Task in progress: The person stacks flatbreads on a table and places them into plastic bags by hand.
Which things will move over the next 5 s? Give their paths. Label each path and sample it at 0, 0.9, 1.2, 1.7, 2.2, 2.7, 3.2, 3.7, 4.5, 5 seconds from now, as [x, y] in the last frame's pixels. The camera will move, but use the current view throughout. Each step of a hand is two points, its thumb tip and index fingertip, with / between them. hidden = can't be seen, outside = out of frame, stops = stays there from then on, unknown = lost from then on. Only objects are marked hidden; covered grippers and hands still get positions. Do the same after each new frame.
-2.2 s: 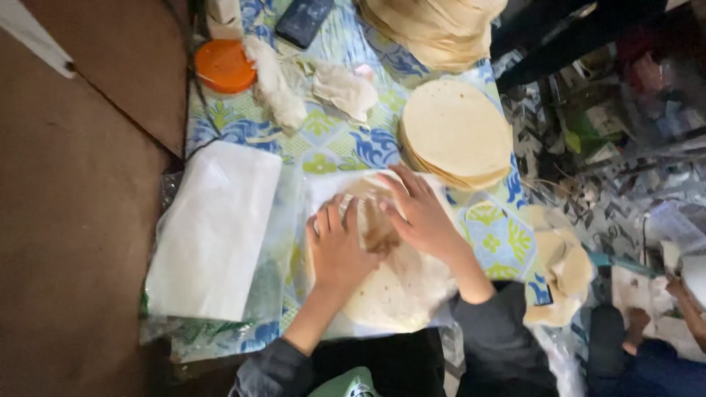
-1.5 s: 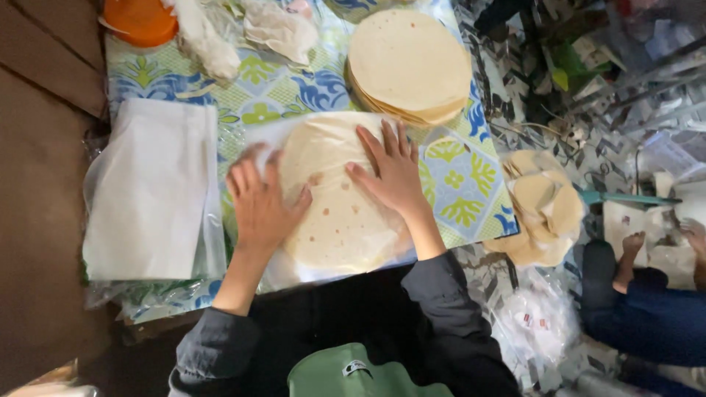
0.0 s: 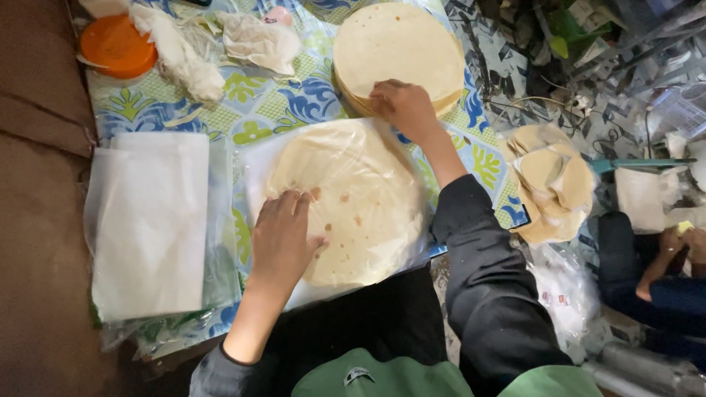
round flatbread: [398, 53] [399, 47] [400, 50] [407, 48] [399, 42] [411, 31] [488, 24] [586, 38] [330, 228] [343, 269]
left hand: [326, 242]/[308, 197] [325, 239]/[308, 192] [327, 237]/[310, 192] [372, 123]/[364, 102] [372, 125]/[366, 99] [370, 125]/[364, 101] [370, 124]/[363, 98] [372, 114]/[356, 115] [275, 222]/[266, 197] [189, 262]/[154, 247]
right hand: [376, 102]/[373, 95] [382, 81]/[373, 69] [378, 93]/[372, 83] [377, 90]/[374, 81] [401, 57]/[395, 55] [450, 4]/[447, 11] outside outside [406, 192]/[408, 168] [399, 199]/[415, 170]

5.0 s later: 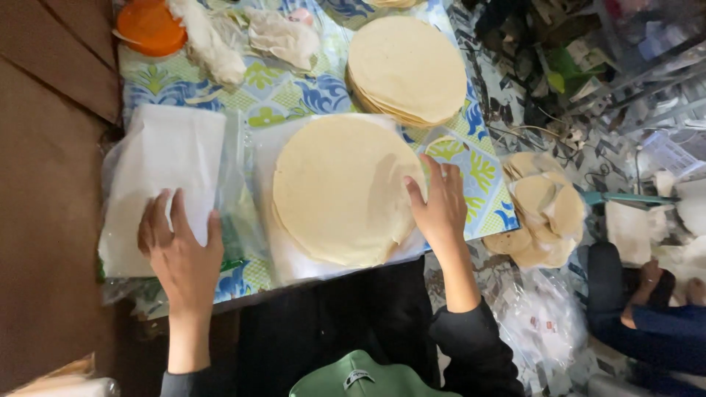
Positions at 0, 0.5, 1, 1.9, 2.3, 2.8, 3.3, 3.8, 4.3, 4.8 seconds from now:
clear plastic sheet: [162, 190] [290, 195] [313, 222] [345, 197] stops
left hand: [208, 214]/[180, 193] [310, 240]/[304, 223] [285, 227]/[285, 217] [286, 188]/[292, 199] [289, 195]/[286, 200] [279, 171]/[274, 181] [338, 190]/[313, 162] [359, 208]/[311, 153] [361, 209]/[312, 155] [359, 211]/[332, 170]
right hand: [406, 181]/[424, 155] [314, 214]/[294, 208] [341, 236]/[310, 227] [411, 175]/[427, 152] [415, 186]/[411, 156] [418, 173]/[413, 145] [390, 184]/[414, 144] [398, 186]/[419, 155] [360, 190]/[374, 147] [357, 198]/[376, 154]

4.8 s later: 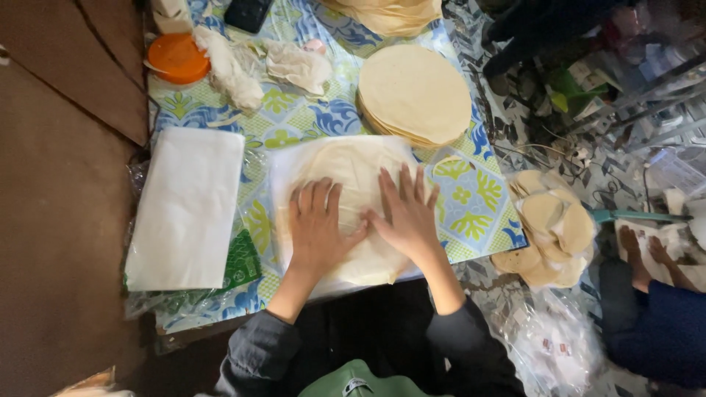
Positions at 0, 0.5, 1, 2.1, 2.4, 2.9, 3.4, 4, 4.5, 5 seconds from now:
round flatbread: [414, 93] [414, 93] [414, 93] [414, 93] [414, 93] [417, 83] [435, 89] [546, 85] [360, 217] [360, 210]
left hand: [364, 225]/[338, 185] [360, 219]/[340, 187] [345, 227]/[333, 198] [333, 200]/[315, 180] [334, 185]/[314, 158] [340, 186]/[319, 160] [337, 185]/[315, 159] [333, 189]/[324, 193] [275, 166]/[302, 180] [296, 178]/[283, 160]
right hand: [363, 213]/[381, 170] [372, 218]/[394, 181] [373, 211]/[392, 174] [371, 222]/[393, 175] [375, 211]/[391, 169] [415, 113]/[413, 109] [481, 82]/[475, 84] [595, 29]/[585, 23] [420, 191]/[413, 188] [415, 201]/[425, 171]

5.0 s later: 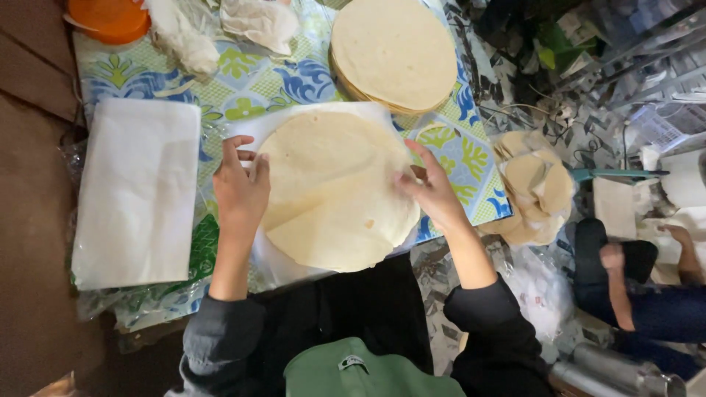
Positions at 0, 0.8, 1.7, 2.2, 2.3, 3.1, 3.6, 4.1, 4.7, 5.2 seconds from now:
stack of flatbreads: [393, 54] [393, 54] [425, 60] [473, 185] [475, 181] [476, 190] stops
clear plastic sheet: [138, 192] [138, 192] [138, 192] [138, 192] [138, 192] [138, 192] [138, 192] [128, 204] [194, 199] [180, 202]
round flatbread: [394, 50] [394, 50] [432, 46] [479, 181] [479, 179] [478, 188] stops
left hand: [265, 158]/[247, 139] [330, 189]/[311, 142] [339, 195]/[319, 149] [339, 187]/[317, 165] [337, 185]/[316, 167] [287, 204]/[254, 176] [262, 153]/[236, 127] [175, 232]/[127, 229] [211, 224]/[200, 219] [175, 221]/[155, 236]
right hand: [396, 177]/[405, 143] [443, 97]/[461, 94] [478, 56]/[485, 57] [510, 217]/[510, 218] [512, 215]/[511, 221] [334, 225]/[346, 173] [330, 229]/[343, 175] [326, 229]/[339, 173] [243, 233]/[255, 218] [229, 196]/[233, 197]

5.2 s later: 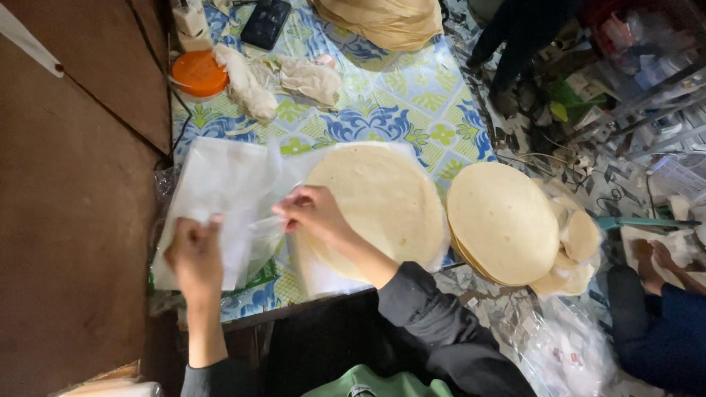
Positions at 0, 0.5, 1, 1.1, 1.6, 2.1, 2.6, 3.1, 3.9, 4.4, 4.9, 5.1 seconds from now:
clear plastic sheet: [237, 215] [292, 205] [352, 211] [351, 211] [349, 213] [372, 186] [360, 201] [356, 212] stops
left hand: [231, 231]/[214, 242] [241, 226]/[220, 207] [293, 210]/[283, 197] [306, 211]/[290, 198] [291, 209]/[282, 208] [300, 192]/[308, 167] [306, 170]/[282, 158] [311, 236]/[248, 192] [369, 211]/[348, 173] [378, 219]/[344, 173] [379, 206]/[350, 183] [420, 214]/[395, 182]
right hand: [278, 211]/[281, 213] [323, 191]/[311, 161] [404, 194]/[415, 154] [400, 196]/[415, 154] [403, 205]/[391, 146] [427, 197]/[459, 116] [425, 186]/[418, 156] [436, 220]/[440, 183] [389, 206]/[396, 174] [444, 210]/[467, 187] [453, 222]/[454, 211] [450, 220]/[452, 211]

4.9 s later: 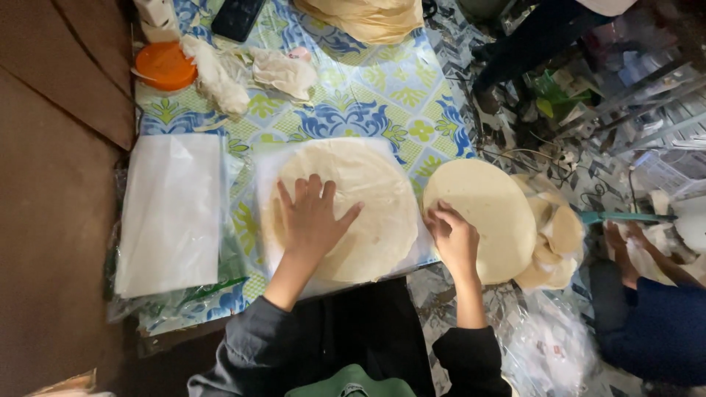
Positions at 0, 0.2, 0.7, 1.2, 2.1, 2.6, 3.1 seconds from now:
left hand: [359, 207]/[329, 184] [400, 215]/[375, 183] [416, 241]/[420, 214] [414, 244]/[419, 218] [415, 245]/[426, 220] [412, 240]/[423, 220] [413, 246]/[421, 221]
right hand: [434, 222]/[434, 212] [430, 220]/[433, 211] [430, 213]/[435, 207] [442, 221]/[441, 209] [456, 224]/[453, 216] [520, 219]/[520, 215] [431, 217]/[437, 206]

